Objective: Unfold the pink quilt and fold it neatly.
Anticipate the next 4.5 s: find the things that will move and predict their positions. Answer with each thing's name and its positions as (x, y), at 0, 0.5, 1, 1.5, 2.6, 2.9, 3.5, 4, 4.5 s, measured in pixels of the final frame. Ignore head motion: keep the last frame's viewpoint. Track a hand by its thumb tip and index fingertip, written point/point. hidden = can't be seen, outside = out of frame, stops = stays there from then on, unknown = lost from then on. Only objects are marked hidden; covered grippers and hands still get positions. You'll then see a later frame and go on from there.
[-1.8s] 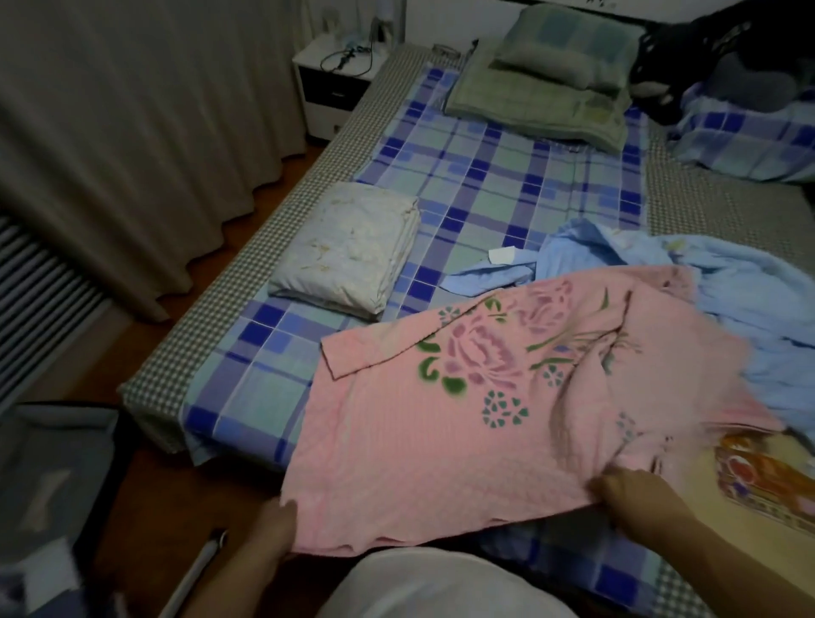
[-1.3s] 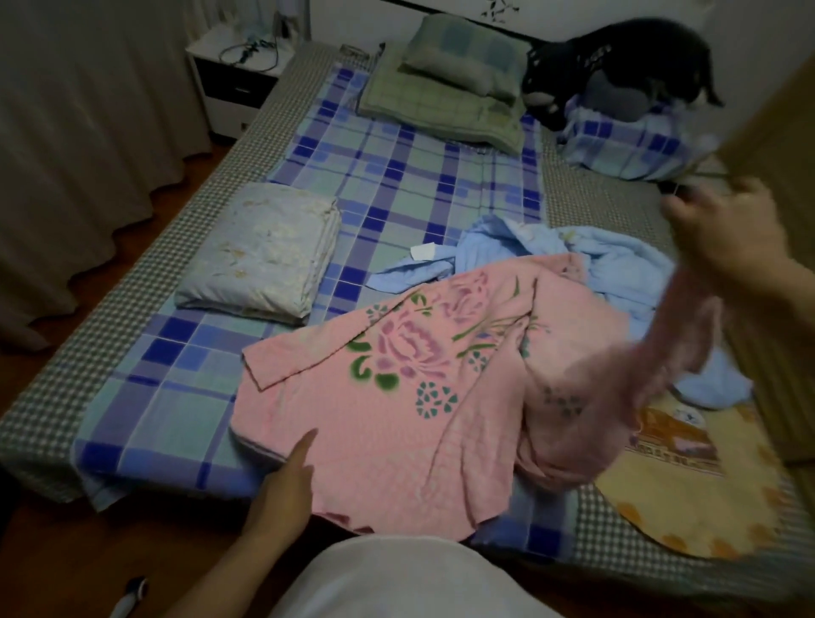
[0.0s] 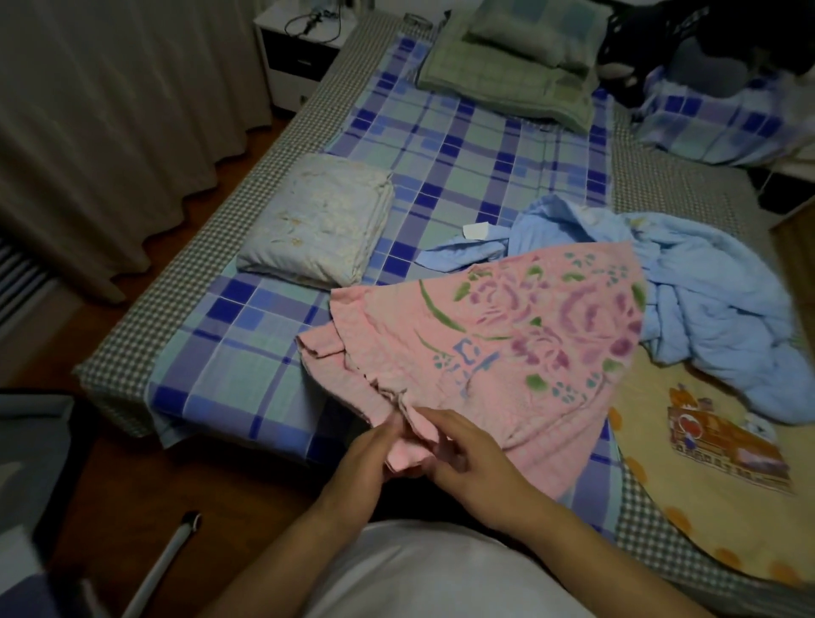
pink floral quilt: (497, 357) (490, 362) (502, 345) (500, 347) (579, 332) (752, 266) (779, 238) (717, 239) (765, 264)
left hand: (411, 418)/(432, 431) (407, 438)/(408, 421) (433, 438)/(438, 396) (399, 389)/(435, 398) (521, 329)/(537, 296) (581, 213)/(581, 202) (671, 230)/(720, 200) (630, 169)/(676, 114) (704, 173)/(700, 168)
right hand: (415, 458)/(410, 407) (559, 286)/(546, 288) (423, 418)/(411, 393) (433, 438)/(410, 412) (677, 302)/(683, 266) outside outside outside outside

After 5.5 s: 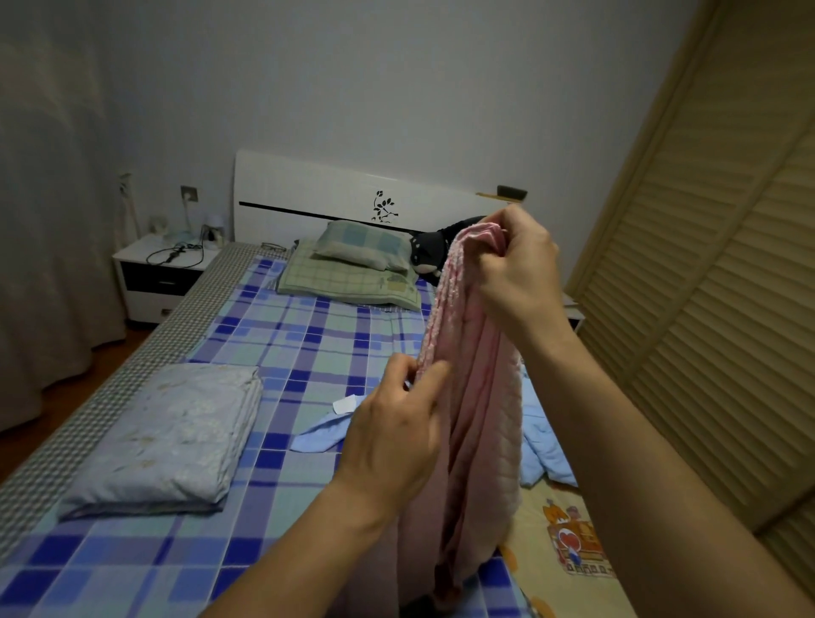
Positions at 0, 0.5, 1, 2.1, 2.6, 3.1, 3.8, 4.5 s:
pink floral quilt: (469, 433) (446, 424) (445, 429) (449, 446) (432, 445) (432, 448) (391, 546) (431, 491)
left hand: (434, 390)/(444, 366) (380, 375)/(387, 353) (357, 428)/(362, 441) (387, 490)/(382, 503) (351, 491)/(356, 462) (339, 498)/(341, 500) (385, 487)/(386, 480) (327, 560)/(328, 506)
right hand: (484, 242)/(472, 233) (501, 239)/(487, 231) (518, 255)/(512, 244) (516, 298)/(502, 280) (496, 295)/(484, 276) (494, 299)/(481, 276) (365, 513)/(328, 424) (461, 385)/(453, 373)

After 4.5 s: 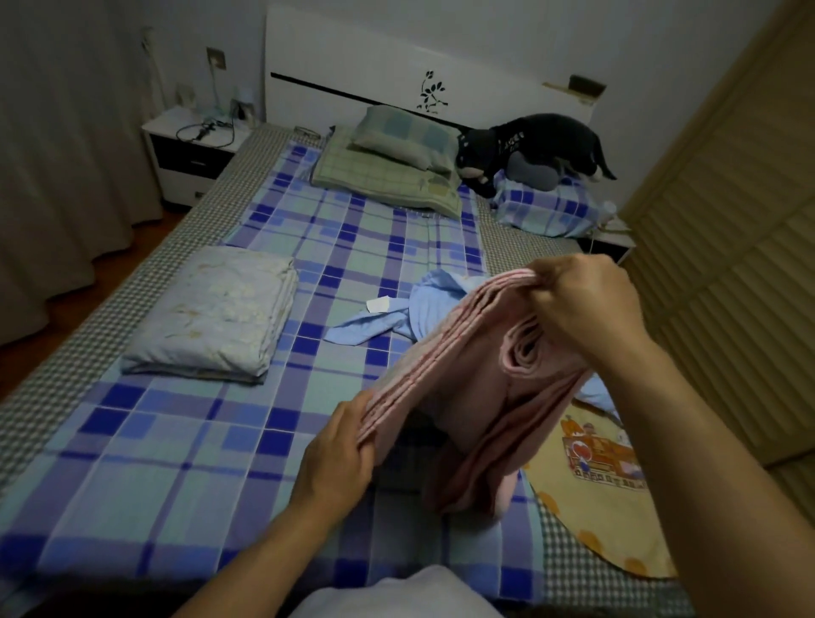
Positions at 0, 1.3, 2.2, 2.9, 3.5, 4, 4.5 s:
pink floral quilt: (481, 389) (473, 398) (453, 390) (440, 425) (428, 499) (476, 568) (566, 395)
left hand: (370, 435)/(374, 389) (364, 477)/(376, 412) (287, 393)/(272, 392) (267, 405)/(276, 396) (253, 617)/outside outside (426, 244)/(449, 242)
right hand: (533, 286)/(523, 272) (510, 299)/(498, 293) (550, 315)/(527, 302) (550, 427)/(527, 432) outside outside (706, 305)/(706, 292)

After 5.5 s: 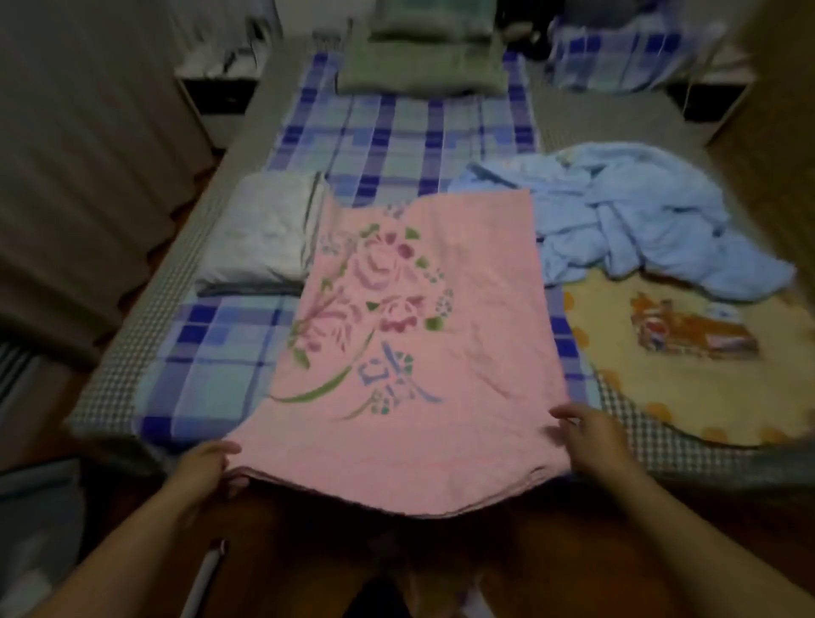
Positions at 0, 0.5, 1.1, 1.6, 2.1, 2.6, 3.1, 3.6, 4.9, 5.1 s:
pink floral quilt: (414, 357) (411, 357) (413, 365) (448, 46) (541, 129) (492, 376) (483, 392) (453, 293) (447, 339) (452, 343)
left hand: (221, 462)/(240, 454) (225, 500)/(239, 481) (238, 521)/(245, 509) outside (119, 193)/(132, 167) (294, 524)/(293, 507) (298, 582)/(295, 564) (280, 274)/(297, 270) (387, 361)/(373, 351) (453, 327)/(445, 298)
right hand: (564, 427)/(549, 418) (562, 492)/(582, 482) (563, 533)/(560, 533) outside outside (705, 520)/(704, 501) (698, 571)/(691, 543) (649, 257)/(630, 257) (514, 326)/(518, 312) (514, 317)/(520, 298)

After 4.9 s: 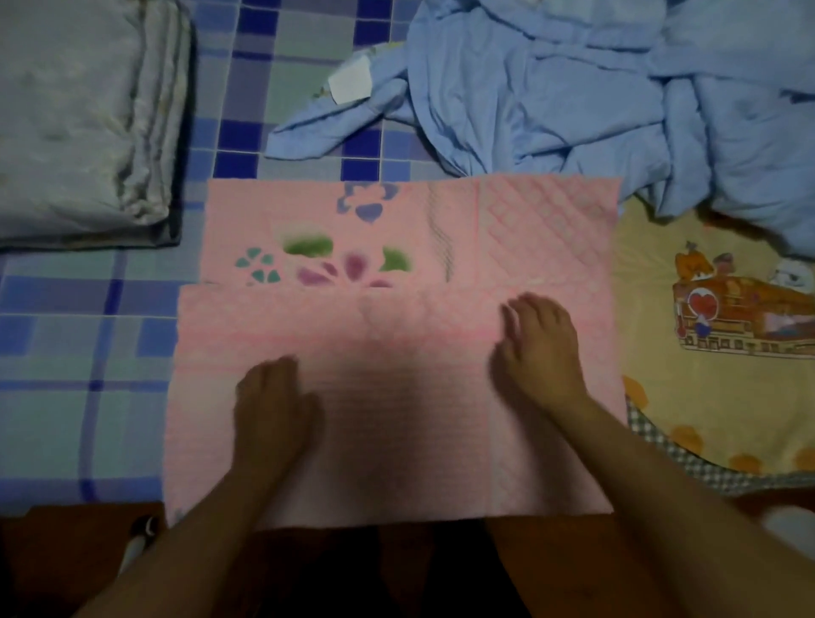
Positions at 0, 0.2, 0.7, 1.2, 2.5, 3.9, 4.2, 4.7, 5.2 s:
pink floral quilt: (401, 357) (408, 353) (399, 349) (399, 349) (403, 352) (412, 295) (411, 297) (409, 283) (394, 313)
left hand: (305, 397)/(284, 370) (410, 328)/(400, 273) (385, 430)/(403, 404) (394, 432)/(404, 407) (270, 302)/(272, 285) (252, 192)/(241, 205) (259, 196)/(250, 190) (347, 224)/(335, 186) (316, 262)/(299, 231)
right hand: (509, 342)/(516, 309) (507, 314)/(517, 275) (499, 342)/(496, 305) (531, 277)/(540, 243) (542, 298)/(537, 278) (576, 179)/(577, 178) (549, 180)/(552, 177) (482, 187)/(485, 156) (511, 223)/(532, 194)

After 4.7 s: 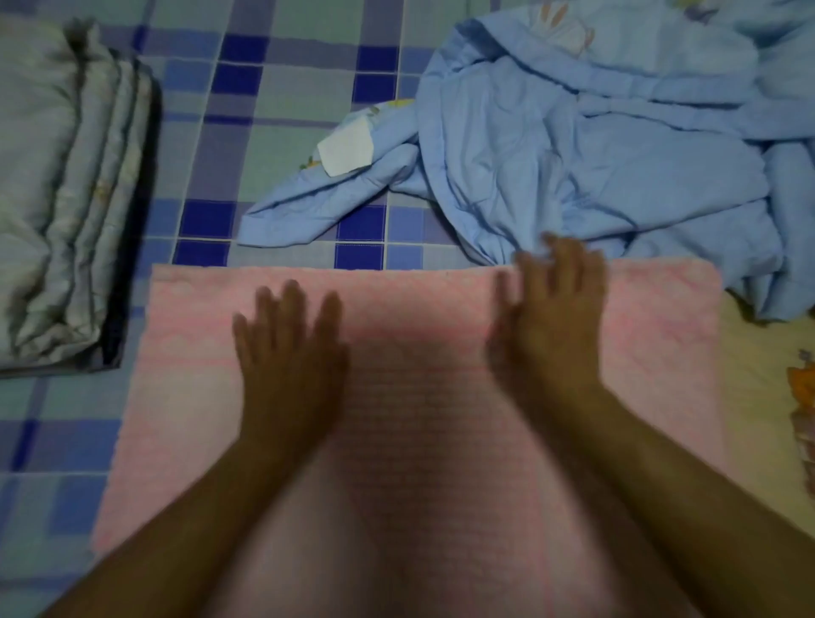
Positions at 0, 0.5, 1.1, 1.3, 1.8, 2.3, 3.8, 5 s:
pink floral quilt: (427, 433) (406, 469) (418, 484) (415, 546) (390, 570) (406, 561) (575, 567) outside
left hand: (341, 345)/(326, 293) (298, 395)/(279, 349) outside outside outside outside outside/(501, 590) outside
right hand: (524, 296)/(528, 256) (564, 339)/(589, 299) outside outside (356, 493)/(377, 437) outside/(405, 596) (720, 464)/(715, 442) outside

